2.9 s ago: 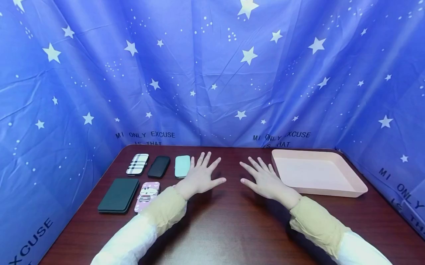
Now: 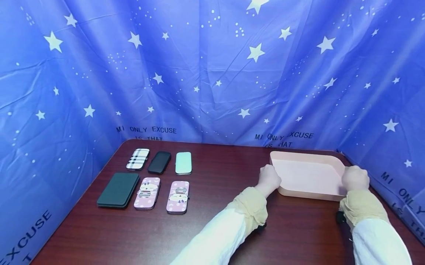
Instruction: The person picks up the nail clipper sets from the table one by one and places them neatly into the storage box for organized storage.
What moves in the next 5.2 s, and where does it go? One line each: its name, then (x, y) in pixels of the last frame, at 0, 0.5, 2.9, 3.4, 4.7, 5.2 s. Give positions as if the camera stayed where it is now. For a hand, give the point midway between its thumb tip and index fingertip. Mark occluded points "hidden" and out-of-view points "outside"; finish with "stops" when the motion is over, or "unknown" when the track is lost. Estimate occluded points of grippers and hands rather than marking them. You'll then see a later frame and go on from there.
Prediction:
pale pink plastic tray: (312, 175) (309, 178) (269, 184) (259, 185) (239, 187) (237, 188)
left hand: (282, 178) (278, 181) (236, 184) (223, 184) (203, 188) (201, 187)
right hand: (357, 172) (354, 172) (310, 179) (306, 180) (284, 182) (281, 178)

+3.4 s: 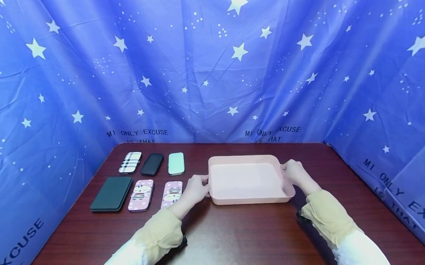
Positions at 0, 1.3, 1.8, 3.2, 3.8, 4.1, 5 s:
pale pink plastic tray: (249, 179) (231, 183) stops
left hand: (215, 181) (195, 185) (193, 184) (194, 184) (184, 176) (183, 182) (182, 185)
right hand: (294, 171) (273, 175) (271, 171) (262, 162) stops

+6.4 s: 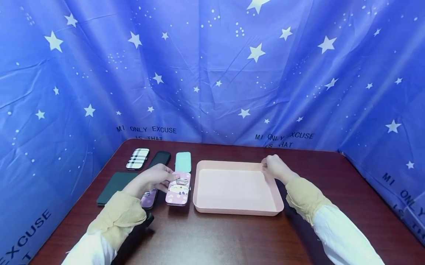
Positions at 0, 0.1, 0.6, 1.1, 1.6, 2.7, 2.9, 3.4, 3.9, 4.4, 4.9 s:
pink cartoon cat nail clipper case: (179, 188) (179, 185) (200, 167) (221, 161) (242, 162) (259, 185) (262, 185) stops
left hand: (184, 179) (185, 176) (205, 158) (224, 153) (244, 155) (261, 177) stops

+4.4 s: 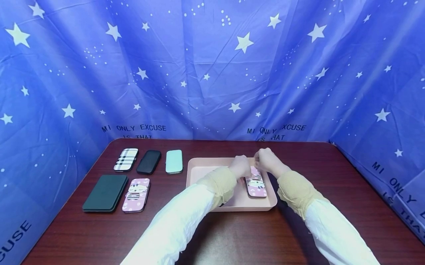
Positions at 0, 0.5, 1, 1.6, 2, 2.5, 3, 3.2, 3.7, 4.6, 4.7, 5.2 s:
left hand: (252, 172) (254, 172) (258, 173) (258, 170) (246, 175) (220, 183) (195, 178) (183, 175) (159, 172) (141, 183) (141, 187) (144, 188)

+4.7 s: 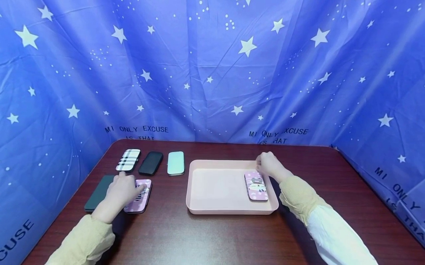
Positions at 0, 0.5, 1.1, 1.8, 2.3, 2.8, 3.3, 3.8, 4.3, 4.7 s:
pink cartoon cat nail clipper case: (139, 197) (139, 196) (140, 195) (139, 195) (140, 196) (144, 192) (150, 186) (161, 175) (176, 166) (186, 161)
left hand: (143, 187) (146, 189) (146, 190) (141, 187) (142, 187) (148, 182) (154, 175) (164, 166) (178, 157) (187, 153)

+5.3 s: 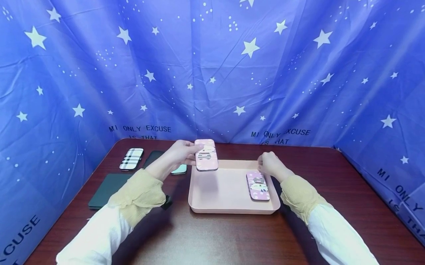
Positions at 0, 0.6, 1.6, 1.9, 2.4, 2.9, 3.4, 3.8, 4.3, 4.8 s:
pink cartoon cat nail clipper case: (206, 155) (226, 159) (234, 178) (235, 180) (234, 183) stops
left hand: (207, 148) (228, 153) (237, 171) (237, 173) (238, 177) (236, 180) (234, 181) (233, 181) (232, 180) (237, 173)

